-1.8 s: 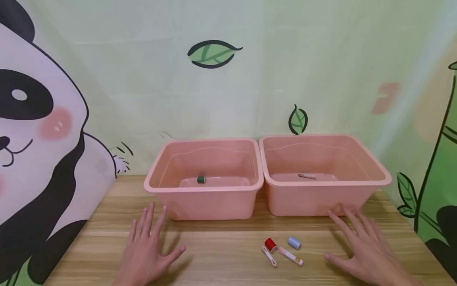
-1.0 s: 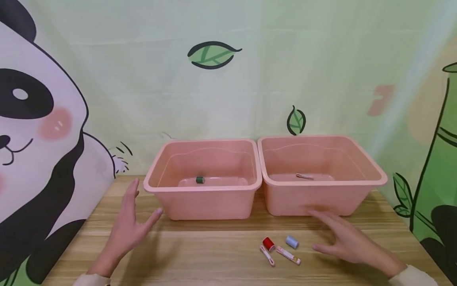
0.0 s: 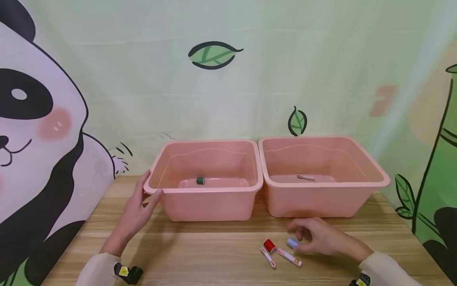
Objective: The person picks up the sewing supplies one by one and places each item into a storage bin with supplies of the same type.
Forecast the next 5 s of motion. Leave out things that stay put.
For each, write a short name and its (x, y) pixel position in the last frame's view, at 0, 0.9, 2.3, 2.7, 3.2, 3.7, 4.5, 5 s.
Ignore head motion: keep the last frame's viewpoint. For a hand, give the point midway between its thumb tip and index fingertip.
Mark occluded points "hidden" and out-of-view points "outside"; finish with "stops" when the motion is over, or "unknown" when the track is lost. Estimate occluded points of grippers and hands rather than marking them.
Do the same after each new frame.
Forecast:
light blue thread spool: (293, 244) (292, 243) (296, 232) (295, 230) (286, 212) (269, 183) (237, 155) (225, 147)
right hand: (283, 233) (285, 237) (288, 226) (287, 223) (280, 208) (265, 182) (234, 156) (223, 149)

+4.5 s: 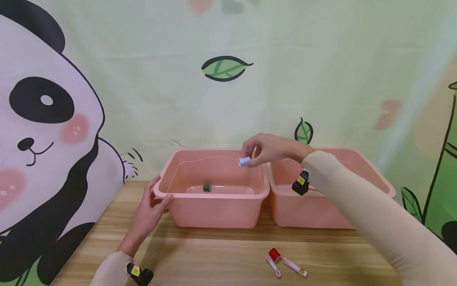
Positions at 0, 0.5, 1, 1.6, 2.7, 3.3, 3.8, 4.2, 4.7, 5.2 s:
light blue thread spool: (245, 161) (234, 153) (229, 147) (227, 149) hidden hidden hidden hidden hidden hidden
right hand: (242, 163) (231, 155) (227, 150) (226, 151) (225, 148) (226, 147) (225, 150) (231, 156) (241, 169) (256, 182)

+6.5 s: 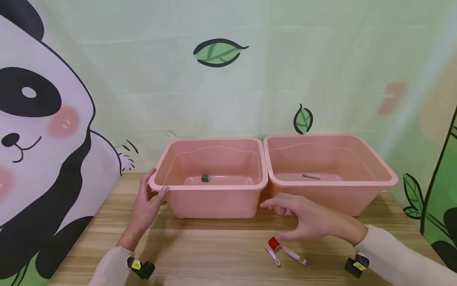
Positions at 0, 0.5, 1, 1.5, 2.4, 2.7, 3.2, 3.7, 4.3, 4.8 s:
red thread spool: (274, 244) (274, 244) (274, 243) (274, 243) (274, 239) (274, 234) (273, 229) (271, 216) (274, 187) (270, 179)
right hand: (262, 215) (265, 227) (266, 236) (267, 237) (267, 234) (266, 229) (266, 223) (265, 211) (267, 184) (264, 176)

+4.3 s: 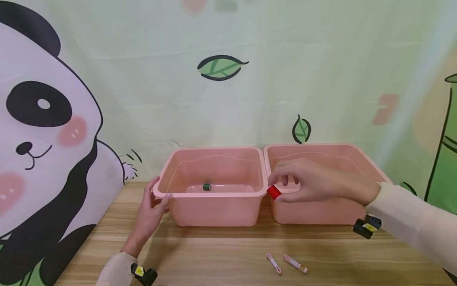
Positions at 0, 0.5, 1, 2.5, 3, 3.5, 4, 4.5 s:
red thread spool: (274, 192) (269, 184) (256, 166) (232, 142) (231, 142) (230, 145) (231, 146) hidden
right hand: (267, 190) (264, 182) (250, 167) (229, 145) (228, 145) stops

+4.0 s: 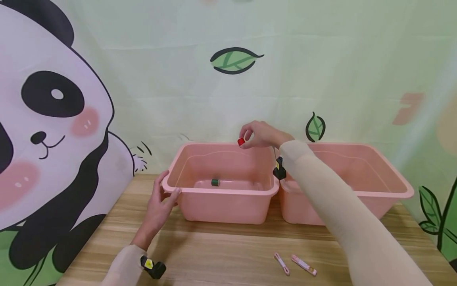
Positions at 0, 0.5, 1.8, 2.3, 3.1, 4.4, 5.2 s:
right hand: (237, 144) (236, 144) (243, 147) (250, 156) (272, 176) (286, 224) (289, 245)

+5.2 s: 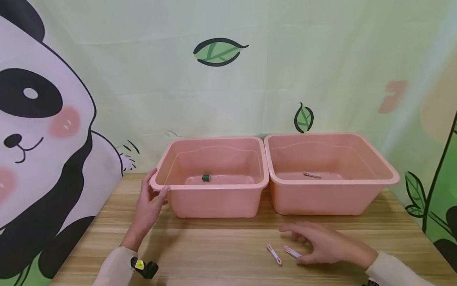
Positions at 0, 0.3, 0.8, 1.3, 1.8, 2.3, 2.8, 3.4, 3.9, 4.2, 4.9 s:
thick pink embroidery floss skein: (296, 254) (295, 253) (294, 248) (295, 248) (298, 248) (300, 240) (296, 232) (296, 224) (295, 210) (295, 201) (295, 167)
right hand: (280, 237) (284, 241) (288, 242) (288, 242) (291, 241) (293, 232) (291, 225) (290, 217) (290, 204) (290, 196) (294, 168)

